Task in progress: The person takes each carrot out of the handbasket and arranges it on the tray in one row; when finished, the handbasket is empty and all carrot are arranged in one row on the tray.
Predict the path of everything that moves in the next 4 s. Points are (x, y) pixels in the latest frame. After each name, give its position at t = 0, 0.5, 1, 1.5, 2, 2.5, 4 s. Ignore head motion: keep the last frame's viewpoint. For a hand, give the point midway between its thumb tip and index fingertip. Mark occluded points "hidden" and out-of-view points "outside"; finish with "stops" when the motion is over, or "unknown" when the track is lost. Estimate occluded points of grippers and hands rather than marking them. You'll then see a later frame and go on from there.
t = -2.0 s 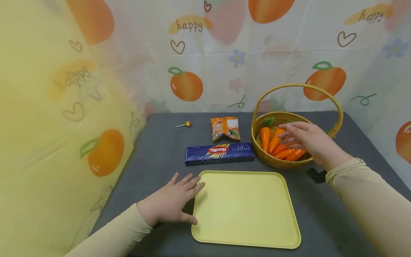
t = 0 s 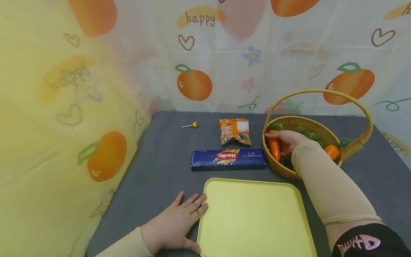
orange toy carrot: (274, 146) (283, 141) (289, 142) (259, 167) (230, 190) (221, 205) (213, 208)
right hand: (261, 137) (271, 127) (278, 124) (248, 146) (218, 170) (213, 185) (234, 166)

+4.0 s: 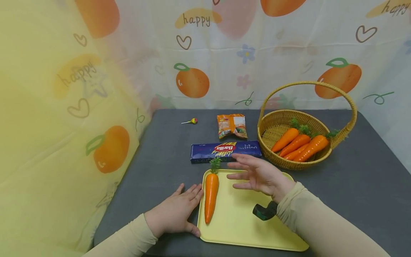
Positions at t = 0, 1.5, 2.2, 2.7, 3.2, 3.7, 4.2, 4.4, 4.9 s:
orange toy carrot: (285, 140) (285, 140) (278, 131) (273, 125) (273, 125) (281, 120) (277, 132) (270, 144) (241, 181)
right hand: (231, 155) (308, 119) (294, 126) (282, 123) (276, 111) (284, 104) (272, 113) (261, 124) (228, 161)

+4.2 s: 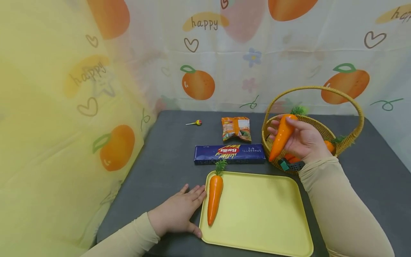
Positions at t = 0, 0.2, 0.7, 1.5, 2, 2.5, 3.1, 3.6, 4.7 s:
orange toy carrot: (282, 136) (274, 148) (244, 184) (230, 199) (226, 200) stops
orange toy carrot: (297, 151) (297, 151) (297, 151) (297, 151) (297, 151) (297, 151) (297, 151) (297, 151) (277, 136)
right hand: (277, 117) (266, 127) (231, 163) (228, 181) (230, 182) (240, 165) (301, 121) (320, 132) (296, 130)

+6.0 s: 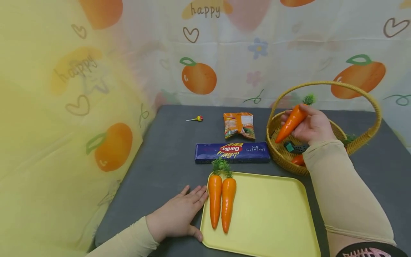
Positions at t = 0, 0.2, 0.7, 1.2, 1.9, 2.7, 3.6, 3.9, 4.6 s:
orange toy carrot: (292, 123) (293, 125) (287, 151) (271, 181) (253, 200) (240, 203) (245, 202) stops
orange toy carrot: (313, 165) (313, 165) (313, 165) (313, 165) (313, 165) (313, 165) (313, 165) (313, 165) (298, 147)
right hand: (292, 105) (293, 104) (282, 128) (263, 155) (244, 177) (247, 184) (311, 128) (334, 134) (314, 133)

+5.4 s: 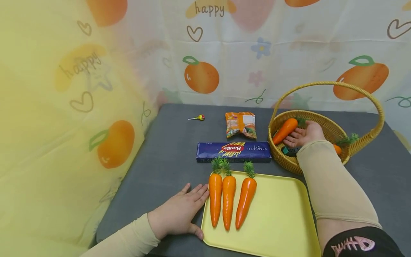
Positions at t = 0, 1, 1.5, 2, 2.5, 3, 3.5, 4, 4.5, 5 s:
orange toy carrot: (285, 131) (290, 126) (303, 129) (301, 162) (280, 201) (268, 206) (258, 203) stops
orange toy carrot: (336, 150) (336, 150) (336, 150) (336, 150) (336, 150) (336, 150) (336, 150) (336, 150) (336, 150) (320, 151)
right hand: (296, 125) (288, 118) (299, 117) (291, 143) (272, 181) (264, 187) (270, 187) (322, 152) (348, 145) unknown

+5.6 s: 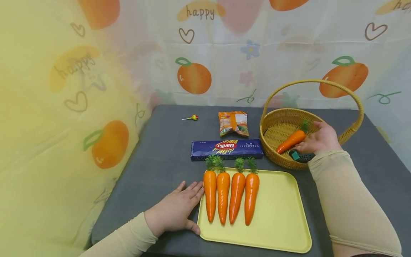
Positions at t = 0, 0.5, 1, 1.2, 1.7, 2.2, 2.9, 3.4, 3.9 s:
orange toy carrot: (292, 141) (280, 132) (276, 128) (277, 127) (276, 124) (286, 121) (303, 162) (286, 202) (277, 203)
right hand: (306, 131) (297, 125) (293, 123) (289, 123) (274, 113) (281, 108) (285, 142) (269, 177) (272, 179)

